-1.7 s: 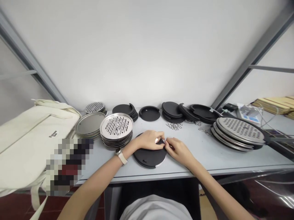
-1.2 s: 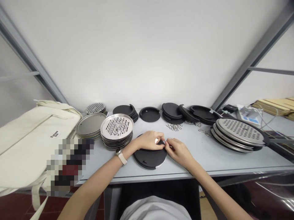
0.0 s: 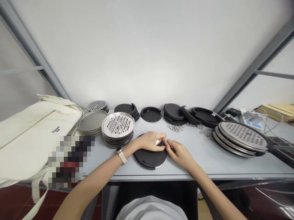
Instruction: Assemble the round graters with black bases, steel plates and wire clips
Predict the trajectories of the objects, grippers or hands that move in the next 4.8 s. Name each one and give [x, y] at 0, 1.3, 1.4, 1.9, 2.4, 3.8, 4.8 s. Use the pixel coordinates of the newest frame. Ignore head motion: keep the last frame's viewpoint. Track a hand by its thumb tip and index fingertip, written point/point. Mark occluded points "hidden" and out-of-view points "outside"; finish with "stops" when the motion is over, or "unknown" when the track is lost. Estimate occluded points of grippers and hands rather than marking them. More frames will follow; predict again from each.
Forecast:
left hand: [163, 148]/[163, 143] [164, 147]/[164, 145] [164, 147]/[164, 145] [164, 149]/[164, 144] [164, 148]/[162, 144] [164, 147]/[170, 140] [164, 147]/[171, 141]

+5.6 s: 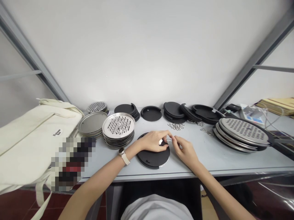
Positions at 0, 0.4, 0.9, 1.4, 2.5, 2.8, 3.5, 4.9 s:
right hand: [173, 139]/[176, 147] [168, 142]/[170, 149] [168, 141]/[172, 150] stops

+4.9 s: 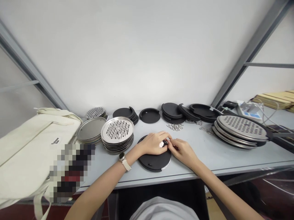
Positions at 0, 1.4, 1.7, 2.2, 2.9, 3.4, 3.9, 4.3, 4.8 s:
left hand: [167, 145]/[172, 141] [168, 147]/[174, 137] [168, 146]/[173, 137] [167, 145]/[172, 138] [168, 145]/[172, 139] [169, 146]/[172, 140] [168, 146]/[172, 137] [166, 143]/[171, 135] [164, 139]/[169, 138]

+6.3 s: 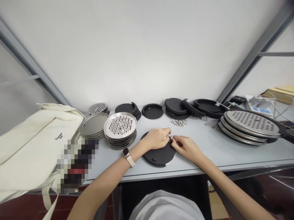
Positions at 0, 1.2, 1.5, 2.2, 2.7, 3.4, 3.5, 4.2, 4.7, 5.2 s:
left hand: [168, 136]/[170, 134] [168, 136]/[169, 135] [168, 136]/[169, 135] [168, 136]/[170, 135] [168, 136]/[169, 136] [169, 136]/[169, 136] [169, 137]/[169, 136] [168, 138]/[170, 140] [170, 144]/[172, 138] [171, 144]/[177, 135]

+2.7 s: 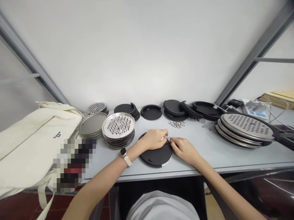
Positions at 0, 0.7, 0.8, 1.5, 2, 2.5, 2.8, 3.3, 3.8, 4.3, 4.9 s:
left hand: [165, 137]/[167, 137] [166, 137]/[166, 137] [166, 138]/[166, 137] [165, 139]/[167, 141] [167, 145]/[169, 139] [168, 145]/[174, 136] [168, 145]/[174, 136] [167, 144]/[174, 137] [168, 144]/[169, 137] [167, 145]/[167, 140] [167, 144]/[167, 141]

